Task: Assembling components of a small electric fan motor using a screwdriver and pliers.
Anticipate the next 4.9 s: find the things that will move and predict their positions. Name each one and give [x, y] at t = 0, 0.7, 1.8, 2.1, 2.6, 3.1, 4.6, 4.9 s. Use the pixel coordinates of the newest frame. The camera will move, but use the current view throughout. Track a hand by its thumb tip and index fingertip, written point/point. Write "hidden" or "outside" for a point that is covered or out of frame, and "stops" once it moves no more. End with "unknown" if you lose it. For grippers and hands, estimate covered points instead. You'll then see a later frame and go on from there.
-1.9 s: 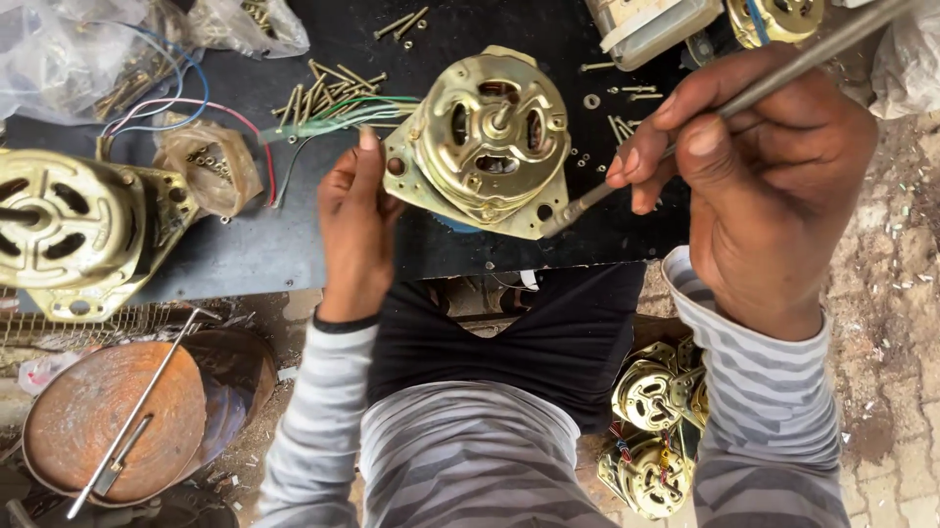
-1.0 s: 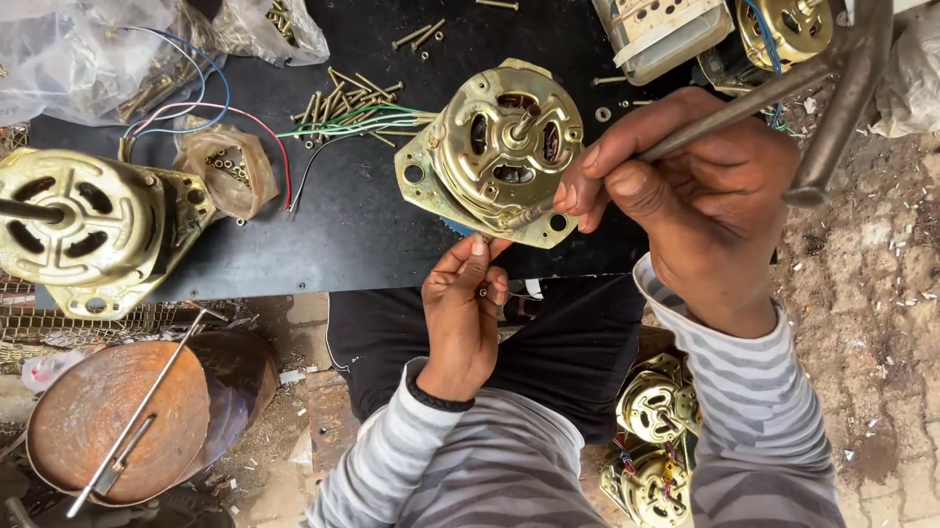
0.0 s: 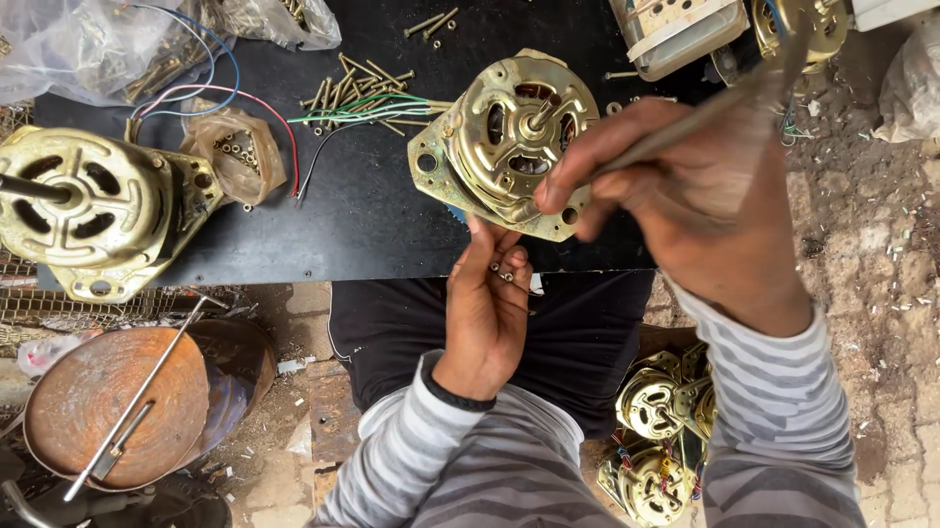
steel T-handle socket wrench: [676, 135] [674, 151] [663, 152] [643, 150] [676, 165] [662, 171] [758, 152] [755, 149]
left hand: [467, 219]/[502, 213] [482, 220]/[498, 228] [484, 220]/[499, 227] [486, 220]/[501, 227] [485, 221]/[500, 224] [476, 215]/[490, 224] [453, 236]/[486, 247] [440, 221]/[454, 237]
right hand: [592, 163]/[571, 167] [566, 180]/[573, 184] [581, 191]/[583, 201] [557, 196]/[579, 162] [598, 172]/[585, 203] [585, 187]/[573, 197] [687, 177]/[663, 163] [682, 179]/[661, 164]

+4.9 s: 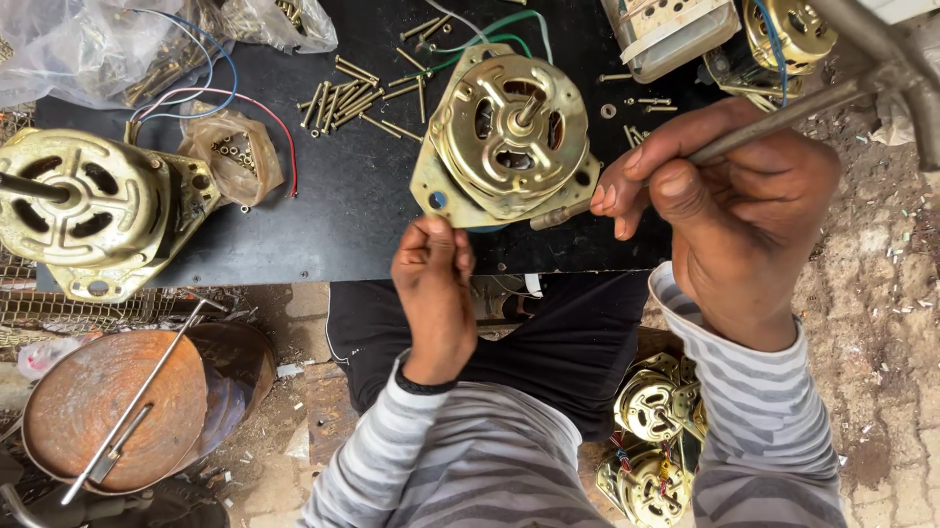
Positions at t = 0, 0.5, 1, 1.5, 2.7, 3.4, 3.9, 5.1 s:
steel T-handle socket wrench: [742, 138] [728, 133] [720, 135] [712, 136] [666, 131] [602, 129] [584, 142] [595, 133]
left hand: [434, 220]/[449, 236] [460, 230]/[471, 222] [470, 232]/[485, 225] [470, 229]/[480, 232] [483, 226]/[490, 216] [444, 216]/[482, 217] [448, 217]/[470, 222] [449, 219]/[471, 224]
right hand: [669, 170]/[650, 156] [652, 171]/[628, 157] [645, 172]/[617, 161] [631, 171]/[603, 162] [596, 177]/[569, 163] [549, 160]/[532, 170] [523, 170]/[536, 169] [556, 157]/[542, 181]

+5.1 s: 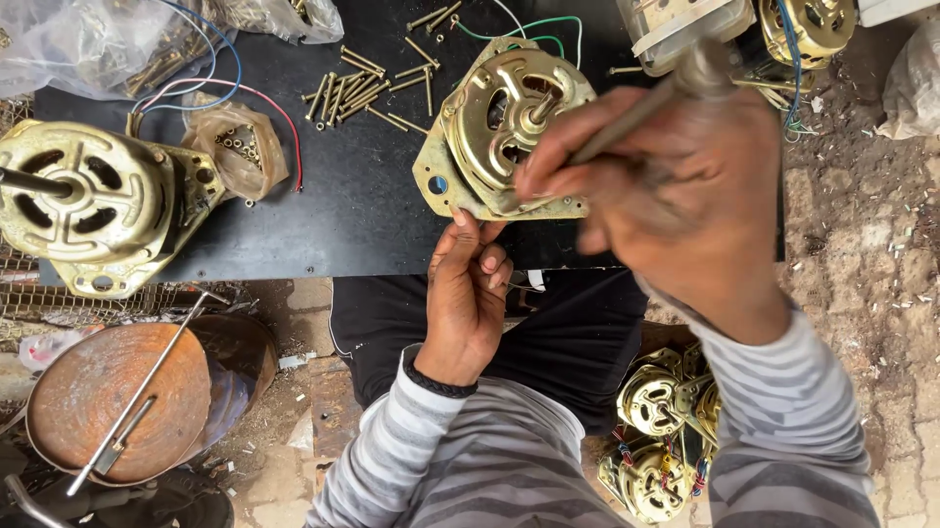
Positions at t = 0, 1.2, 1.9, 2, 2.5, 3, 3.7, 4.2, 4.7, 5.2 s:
brass-coloured fan motor with green wires: [510, 131] [521, 150] [543, 139] [543, 139] [533, 140] [528, 142] [500, 147] [506, 143] [499, 141] [496, 141]
steel T-handle socket wrench: [617, 132] [791, 151] [810, 155] [814, 160] [782, 180] [714, 175] [647, 116] [623, 133] [648, 192] [678, 198]
left hand: [456, 216]/[478, 221] [418, 139]/[425, 165] [388, 223]/[416, 218] [402, 232]/[430, 230] [471, 240]/[482, 229] [471, 227]/[478, 222] [421, 235]/[484, 214] [459, 228]/[485, 225] stops
right hand: [576, 157]/[559, 180] [815, 166]/[769, 169] [757, 181]/[721, 181] [765, 185]/[725, 182] [706, 205]/[675, 190] [633, 209]/[604, 197] [605, 150]/[572, 134] [565, 148]/[556, 160] [536, 189]/[533, 184] [528, 199]/[530, 175]

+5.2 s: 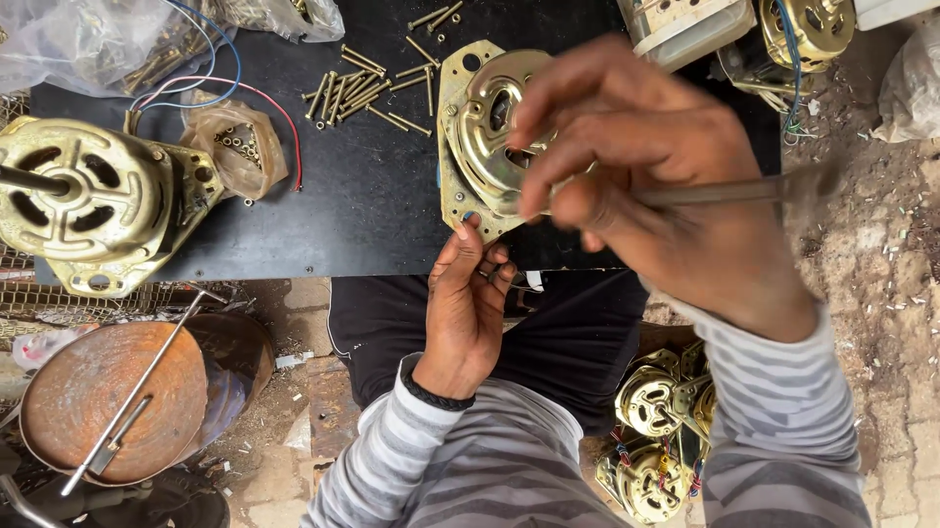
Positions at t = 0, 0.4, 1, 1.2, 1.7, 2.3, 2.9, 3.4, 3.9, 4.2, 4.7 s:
brass-coloured fan motor with green wires: [507, 136] [515, 135] [524, 130] [521, 126] [538, 132] [578, 112] [617, 33] [652, 50] [558, 188] [588, 167] [575, 154]
steel T-handle socket wrench: [683, 195] [662, 180] [654, 157] [594, 155] [659, 163] [614, 244] [575, 144] [723, 190] [602, 243] [641, 231] [709, 286]
blue plastic spool: hidden hidden hidden hidden hidden hidden [525, 97] [573, 69] stops
left hand: [461, 230]/[482, 219] [462, 232]/[484, 220] [464, 233]/[485, 222] [461, 230]/[484, 219] [471, 232]/[493, 220] [459, 161]/[461, 116] unknown
right hand: [535, 195]/[536, 172] [539, 190]/[552, 180] [545, 204]/[547, 205] [546, 189]/[545, 182] [563, 187]/[550, 194] [550, 228]/[569, 176] [562, 112]/[557, 98] [726, 110]/[706, 81] [557, 200]/[558, 190] [573, 197]/[579, 155] [912, 432]/[823, 402]

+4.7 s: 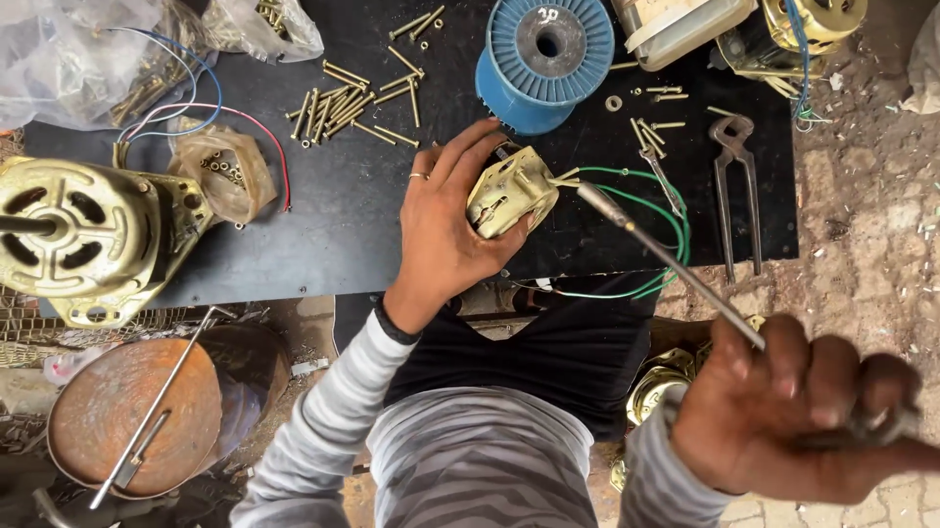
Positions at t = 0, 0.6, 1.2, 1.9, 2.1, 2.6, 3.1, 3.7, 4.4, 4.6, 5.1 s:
steel T-handle socket wrench: [705, 290] [640, 288] [626, 282] [629, 281] [628, 280] [631, 278] [609, 299] [602, 289] [625, 258] [616, 262] [606, 265]
left hand: [521, 223]/[503, 140] [530, 225]/[499, 148] [534, 228]/[505, 154] [535, 228]/[506, 152] [537, 229]/[509, 153] [533, 228]/[505, 151] [526, 233]/[515, 151] [526, 230]/[536, 172] [523, 206]/[515, 140] [521, 204]/[507, 139] [521, 214]/[525, 142]
right hand: [931, 452]/[828, 420] [749, 388]/[714, 337] [725, 350]/[738, 322] [720, 360]/[724, 326] [725, 375]/[722, 348] [726, 365]/[753, 328] [700, 380]/[684, 367] [635, 342]/[639, 324] [664, 327]/[695, 287] [652, 358]/[640, 322] [629, 334]/[665, 311]

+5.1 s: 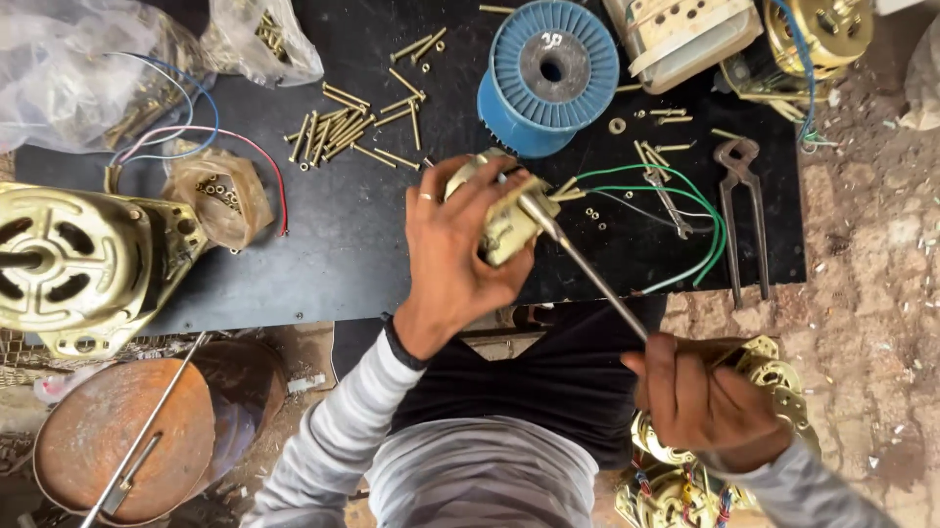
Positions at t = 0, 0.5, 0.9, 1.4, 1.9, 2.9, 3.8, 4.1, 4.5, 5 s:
brass-coloured fan motor with green wires: [496, 208] [503, 219] [506, 226] [515, 235] [523, 222] [482, 255] [531, 227] stops
steel T-handle socket wrench: [605, 290] [601, 317] [601, 322] [598, 332] [606, 323] [620, 350] [601, 341] [606, 323] [606, 329] [603, 333]
left hand: [518, 245]/[519, 176] [525, 257]/[539, 200] [524, 270]/[542, 212] [532, 274]/[548, 225] [539, 241]/[538, 183] [496, 291]/[413, 216] [560, 252]/[506, 207] [555, 252]/[502, 205] [555, 260]/[505, 215] [549, 259]/[503, 215]
right hand: [631, 360]/[667, 337] [641, 359]/[644, 351] [642, 363]/[632, 366] [638, 377]/[621, 386] [639, 377]/[621, 381] [644, 407]/[636, 387] [635, 388]/[640, 364] [665, 379]/[656, 364] [698, 357]/[676, 322] [615, 410]/[658, 355]

